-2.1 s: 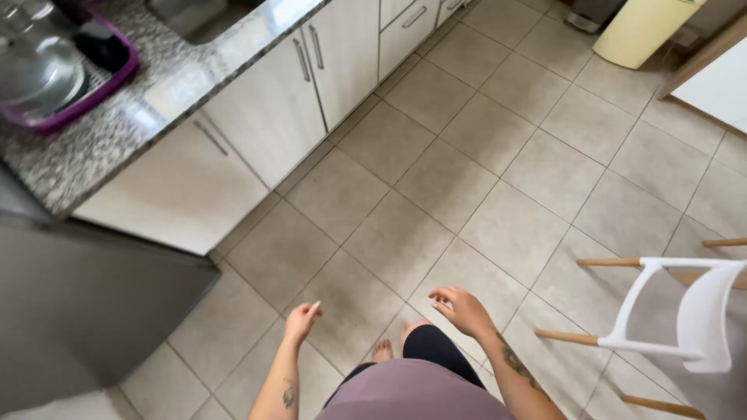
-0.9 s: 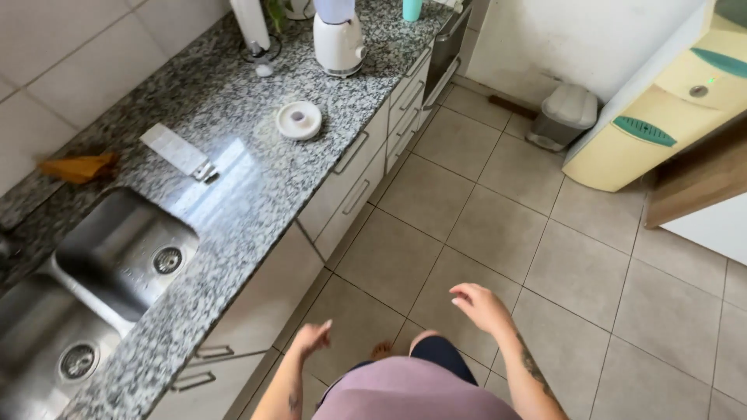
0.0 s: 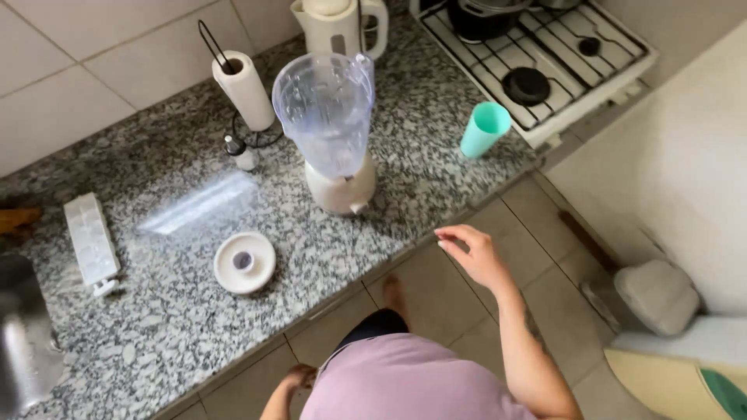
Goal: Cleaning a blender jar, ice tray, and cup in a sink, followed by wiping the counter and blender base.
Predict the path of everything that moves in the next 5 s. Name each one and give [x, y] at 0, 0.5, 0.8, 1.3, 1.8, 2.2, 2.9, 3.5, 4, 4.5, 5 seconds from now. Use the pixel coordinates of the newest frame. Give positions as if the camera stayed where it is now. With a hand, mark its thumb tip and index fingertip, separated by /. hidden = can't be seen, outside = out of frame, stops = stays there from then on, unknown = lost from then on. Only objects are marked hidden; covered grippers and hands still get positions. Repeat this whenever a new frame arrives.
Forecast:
clear plastic blender jar: [327, 114] [327, 114] [327, 114] [327, 114] [327, 114] [327, 114] [314, 105] [238, 291] outside outside outside
black power plug with cord: hidden hidden outside outside [403, 30] [424, 107] [424, 107] [424, 107] hidden hidden hidden
left hand: [321, 373]/[319, 376] [355, 302]/[359, 302] [407, 319]/[411, 325] [437, 338]/[438, 339] [452, 342]/[456, 343] [409, 278]/[412, 282] [381, 143]/[317, 170] [349, 387]/[331, 389] outside outside outside
right hand: [443, 243]/[437, 234] outside outside outside [419, 15]/[415, 27] [398, 62]/[396, 57] [322, 20]/[339, 47] [296, 283]/[278, 252] outside outside outside

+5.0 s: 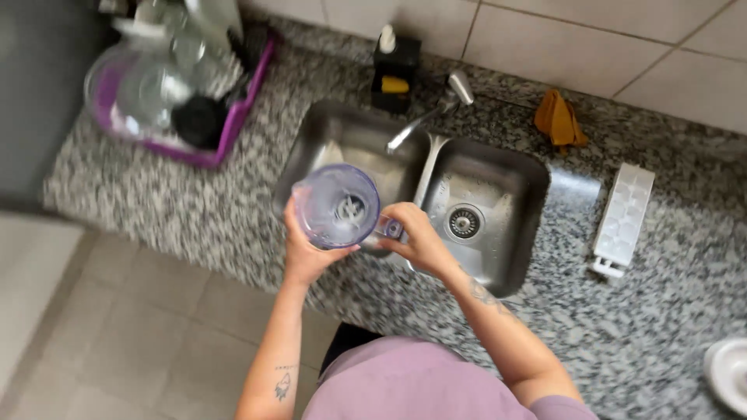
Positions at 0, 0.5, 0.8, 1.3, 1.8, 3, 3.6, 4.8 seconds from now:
clear plastic blender jar: [338, 208] [368, 166] [372, 163] [367, 160] [358, 154] [329, 174] [360, 172] [394, 155]
left hand: [359, 250]/[296, 192] [360, 195]/[348, 139] [361, 192]/[358, 132] [356, 192]/[345, 130] [347, 177]/[339, 121] [297, 116]/[334, 133] [350, 136]/[353, 131] [406, 169]/[398, 172]
right hand: [377, 241]/[383, 224] [464, 97]/[461, 60] [469, 94]/[458, 62] [418, 140]/[432, 154] [360, 176]/[365, 181] [344, 129]/[340, 144] [398, 162]/[383, 176] [381, 178]/[382, 171]

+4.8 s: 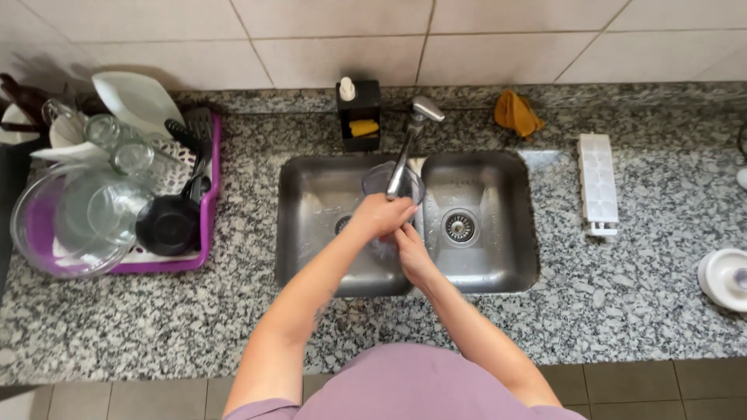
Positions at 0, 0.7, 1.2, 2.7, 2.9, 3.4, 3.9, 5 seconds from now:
clear plastic blender jar: [392, 198] [372, 212] [381, 224] [357, 222] [362, 206] [346, 206] [361, 214] [333, 206]
left hand: [415, 210]/[404, 214] [355, 216]/[352, 217] [383, 230]/[370, 222] [342, 225]/[328, 209] [336, 213]/[323, 188] [352, 219]/[341, 205] [354, 227]/[341, 221] [338, 215]/[326, 214]
right hand: [389, 225]/[385, 217] [353, 219]/[346, 220] [383, 207]/[388, 228] [367, 252]/[370, 250] [369, 232]/[374, 230] [342, 204]/[343, 220] [377, 184]/[374, 186] [324, 193]/[339, 213]

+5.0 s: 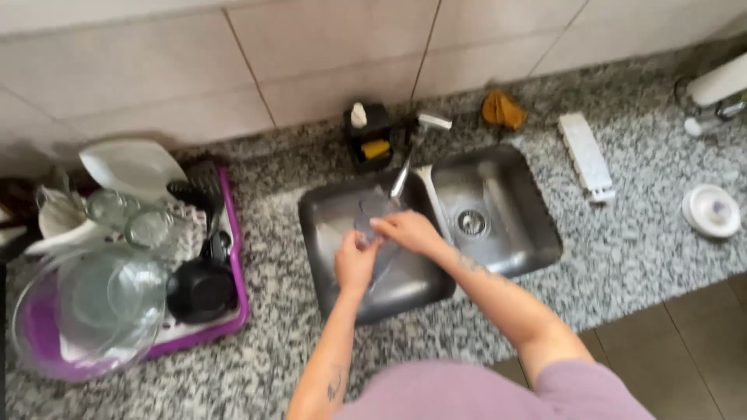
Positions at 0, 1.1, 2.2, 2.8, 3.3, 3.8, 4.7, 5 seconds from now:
clear plastic blender jar: [376, 233] [369, 266] [386, 254] [366, 231] [376, 247] [428, 255] [384, 222] [394, 227]
left hand: [380, 241]/[366, 243] [353, 215]/[368, 230] [364, 229]/[374, 209] [336, 217]/[345, 198] [343, 224]/[344, 216] [378, 237]/[390, 241] [399, 205]/[396, 226] [414, 221]/[400, 224]
right hand: [371, 222]/[385, 238] [361, 205]/[372, 221] [385, 267]/[386, 263] [377, 254]/[377, 249] [389, 253]/[402, 250] [384, 273]/[392, 259] [393, 231]/[404, 223] [410, 231]/[416, 226]

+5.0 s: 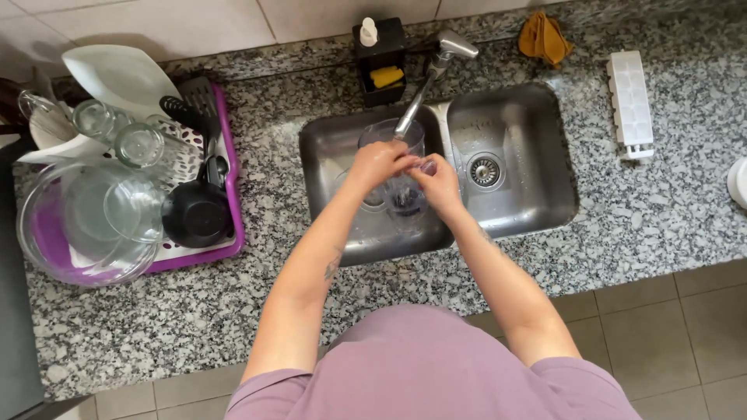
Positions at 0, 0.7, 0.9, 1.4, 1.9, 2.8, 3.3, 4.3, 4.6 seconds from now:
clear plastic blender jar: [394, 166] [393, 157] [387, 156] [383, 168] [379, 165] [380, 153] [383, 202] [372, 172] [347, 154]
left hand: [416, 160]/[402, 162] [380, 145]/[375, 126] [362, 133]/[339, 122] [359, 153]/[356, 134] [352, 164]/[350, 132] [351, 160]/[349, 121] [333, 176]/[355, 173] [342, 176]/[336, 158] [323, 167]/[311, 136]
right hand: [411, 172]/[418, 167] [398, 176]/[413, 172] [399, 170]/[414, 167] [398, 179]/[414, 174] [391, 190]/[407, 184] [393, 182]/[407, 176] [377, 211]/[388, 195] [374, 149]/[395, 167] [372, 129]/[379, 165]

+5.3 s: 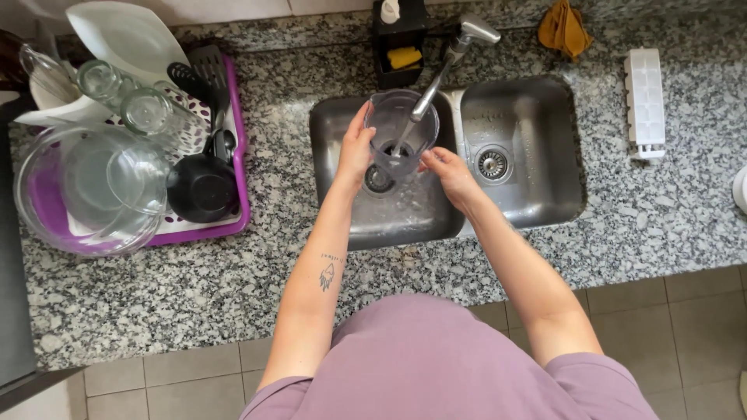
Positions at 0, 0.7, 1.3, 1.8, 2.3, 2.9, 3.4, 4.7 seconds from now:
clear plastic blender jar: [400, 133] [385, 167] [454, 186] [466, 185] [362, 87] [308, 43] [307, 64] [307, 64]
round white blender lid: [741, 189] [741, 189] [741, 189] [741, 189] hidden hidden hidden outside
left hand: [373, 134]/[369, 103] [345, 163]/[345, 140] [396, 185]/[400, 186] [388, 192]/[391, 190] [378, 194]/[378, 188] [377, 194]/[383, 191] [381, 202]/[381, 198] [443, 185]/[437, 174]
right hand: [422, 150]/[422, 160] [401, 195]/[402, 183] [382, 207]/[400, 202] [390, 202]/[406, 195] [342, 180]/[335, 172] [322, 120]/[330, 110] [300, 139]/[292, 130] outside

